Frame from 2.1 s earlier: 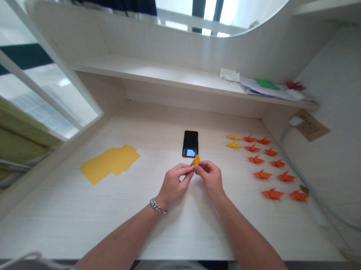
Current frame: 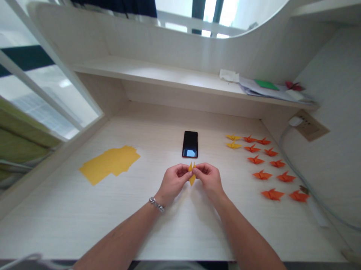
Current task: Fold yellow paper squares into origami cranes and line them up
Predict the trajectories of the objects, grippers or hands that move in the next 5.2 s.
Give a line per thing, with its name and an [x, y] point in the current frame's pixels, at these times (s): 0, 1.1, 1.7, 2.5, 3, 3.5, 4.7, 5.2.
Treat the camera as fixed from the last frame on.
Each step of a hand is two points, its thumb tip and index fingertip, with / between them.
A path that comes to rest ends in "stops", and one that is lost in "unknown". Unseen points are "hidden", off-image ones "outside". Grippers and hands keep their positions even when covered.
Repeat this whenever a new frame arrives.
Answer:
yellow origami crane: [192, 174] [193, 179] [192, 182] [193, 184] [191, 176] [188, 174] [194, 169] [192, 169]
left hand: [195, 173]/[194, 171] [197, 178]/[196, 177] [198, 179]/[195, 179] [197, 179]/[196, 180] [195, 173]/[193, 173] [191, 169]/[190, 171] [195, 173]/[193, 172] [193, 172]/[191, 169]
right hand: [193, 170]/[194, 168] [195, 168]/[196, 170] [194, 171]/[194, 171] [195, 171]/[198, 167] [193, 169]/[194, 168] [188, 174]/[189, 178] [202, 162]/[200, 164] [194, 171]/[195, 168]

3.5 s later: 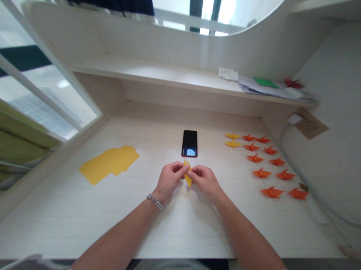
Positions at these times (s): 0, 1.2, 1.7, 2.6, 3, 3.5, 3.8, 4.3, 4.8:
yellow origami crane: [188, 173] [193, 168] [192, 168] [192, 175] [192, 174] [192, 174] [192, 173] [188, 165] [190, 170]
left hand: [190, 168]/[190, 170] [194, 172]/[192, 171] [193, 171]/[191, 168] [191, 177]/[191, 173] [192, 172]/[192, 171] [193, 173]/[192, 170] [193, 173]/[189, 170] [189, 168]/[184, 166] [191, 171]/[191, 168]
right hand: [187, 173]/[188, 177] [201, 161]/[199, 163] [193, 170]/[195, 167] [194, 173]/[193, 172] [194, 175]/[194, 172] [193, 174]/[194, 170] [192, 173]/[198, 170] [192, 169]/[189, 166] [191, 171]/[189, 170]

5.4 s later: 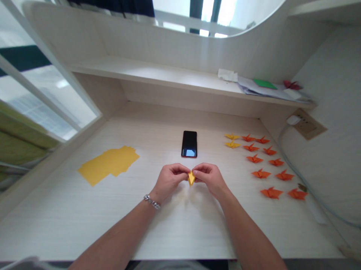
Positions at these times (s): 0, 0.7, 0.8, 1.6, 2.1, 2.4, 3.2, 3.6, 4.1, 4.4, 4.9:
yellow origami crane: [191, 178] [191, 180] [191, 180] [193, 170] [193, 171] [191, 172] [189, 165] [190, 166] [192, 171] [194, 173] [194, 175]
right hand: [194, 172]/[193, 171] [194, 175]/[193, 173] [194, 175]/[193, 174] [196, 169]/[197, 163] [194, 168]/[193, 169] [194, 170]/[193, 171] [192, 171]/[191, 168] [193, 170]/[192, 167] [192, 170]/[190, 169] [192, 169]/[192, 170] [194, 168]/[195, 170]

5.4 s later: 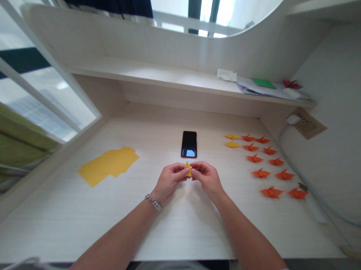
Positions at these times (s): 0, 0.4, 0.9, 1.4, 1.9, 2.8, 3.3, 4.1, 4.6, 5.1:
right hand: [192, 170]/[191, 166] [192, 171]/[192, 167] [195, 170]/[192, 168] [194, 173]/[193, 170] [193, 173]/[193, 172] [195, 172]/[193, 172] [193, 175]/[194, 173] [195, 174]/[193, 172] [196, 173]/[193, 173] [194, 172]/[191, 171]

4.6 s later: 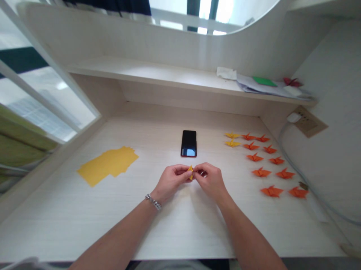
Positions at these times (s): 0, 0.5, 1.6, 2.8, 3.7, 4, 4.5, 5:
left hand: [193, 173]/[195, 171] [192, 172]/[193, 170] [192, 170]/[191, 172] [192, 173]/[187, 172] [189, 167]/[189, 170] [190, 170]/[188, 164] [190, 169]/[188, 168] [191, 171]/[190, 171]

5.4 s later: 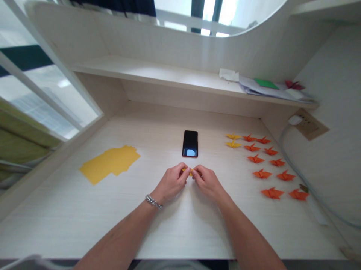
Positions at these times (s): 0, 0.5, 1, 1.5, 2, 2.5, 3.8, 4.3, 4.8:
left hand: [190, 171]/[190, 175] [192, 171]/[190, 178] [192, 171]/[190, 180] [188, 169]/[186, 177] [192, 171]/[188, 179] [189, 170]/[186, 176] [185, 166]/[182, 177] [181, 170]/[177, 178] [187, 166]/[185, 175]
right hand: [193, 172]/[192, 178] [194, 172]/[194, 177] [194, 172]/[195, 180] [200, 169]/[199, 176] [196, 172]/[197, 178] [198, 169]/[197, 175] [200, 165]/[202, 172] [198, 166]/[201, 174] [202, 164]/[205, 172]

